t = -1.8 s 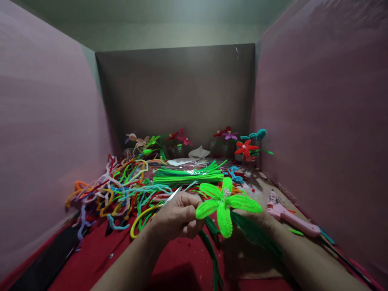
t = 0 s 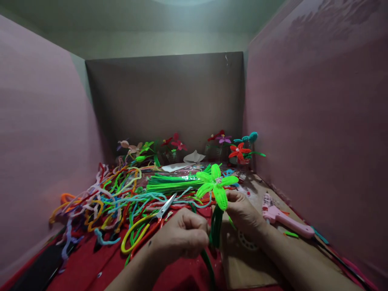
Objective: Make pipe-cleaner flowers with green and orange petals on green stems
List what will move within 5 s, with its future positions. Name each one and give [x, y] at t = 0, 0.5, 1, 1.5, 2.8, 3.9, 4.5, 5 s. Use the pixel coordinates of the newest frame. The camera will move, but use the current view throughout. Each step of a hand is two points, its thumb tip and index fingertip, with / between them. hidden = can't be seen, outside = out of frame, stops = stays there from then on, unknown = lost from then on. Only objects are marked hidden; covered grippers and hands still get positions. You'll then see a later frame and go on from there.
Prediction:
green pipe-cleaner flower: [216, 187] [212, 187] [210, 195] [211, 189] [215, 176] [217, 170] [223, 162] [219, 154]
left hand: [211, 240]/[195, 253] [192, 192]/[195, 205] [206, 204]/[207, 214] [201, 197]/[204, 205] [219, 217]/[223, 231] [210, 208]/[209, 214] [200, 197]/[197, 201] [206, 204]/[203, 209]
right hand: [219, 206]/[219, 203] [220, 203]/[222, 201] [217, 210]/[219, 208] [217, 209]/[221, 208] [219, 200]/[221, 201] [222, 195]/[222, 193] [226, 189]/[230, 185] [219, 159]/[220, 158]

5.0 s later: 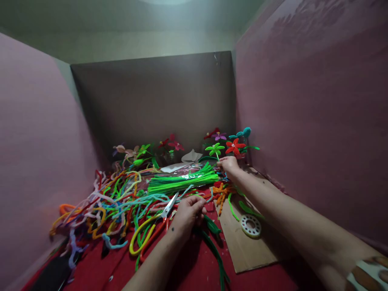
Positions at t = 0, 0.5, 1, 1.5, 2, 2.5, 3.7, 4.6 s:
green pipe-cleaner flower: [215, 151] [219, 157] stops
yellow and red scissors: [159, 217] [159, 217] [159, 217] [159, 217] [159, 217] [180, 201] [159, 217] hidden
curved dark green pipe-cleaner leaf: [213, 251] [213, 251] [213, 251] [193, 218] [191, 213] [190, 210] [191, 208] [192, 211]
dark green pipe-cleaner leaf: [212, 226] [212, 226] [212, 226] [198, 212] [198, 213] [199, 215] [200, 212] [205, 222]
left hand: [208, 199]/[205, 204] [209, 200]/[208, 206] [200, 217]/[203, 211] [179, 211]/[182, 214] [181, 199]/[187, 198] [175, 192]/[177, 194] [151, 236]/[151, 226] unknown
right hand: [216, 156]/[217, 155] [217, 158]/[220, 156] [210, 201]/[208, 206] [208, 221]/[205, 222] [199, 240]/[199, 232] [204, 230]/[207, 236] [206, 229]/[201, 232] [207, 215]/[202, 217]

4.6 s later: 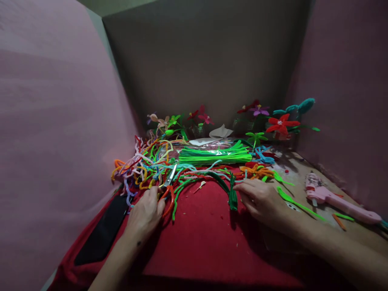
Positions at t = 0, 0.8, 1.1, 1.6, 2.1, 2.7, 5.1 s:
pack of green pipe cleaners: [215, 155] [215, 155] [213, 154] [211, 151] [207, 142] [208, 138] [204, 130]
tangle of multicolored pipe cleaners: [149, 168] [149, 168] [153, 164] [153, 164] [151, 163] [150, 161] [148, 160]
right hand: [241, 191]/[234, 192] [218, 171]/[216, 167] [217, 171]/[217, 169] [219, 161]/[214, 159] [213, 145]/[209, 145] [212, 140]/[207, 140] [202, 135]/[201, 134]

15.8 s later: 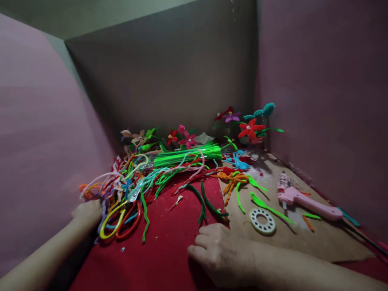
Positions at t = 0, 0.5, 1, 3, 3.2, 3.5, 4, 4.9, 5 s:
tangle of multicolored pipe cleaners: [124, 182] [124, 182] [124, 182] [124, 182] [124, 182] [124, 182] [124, 182] [132, 185] hidden
thin dark stem wire: hidden hidden hidden [71, 205] [65, 207] [67, 240] [101, 251] [154, 270] outside

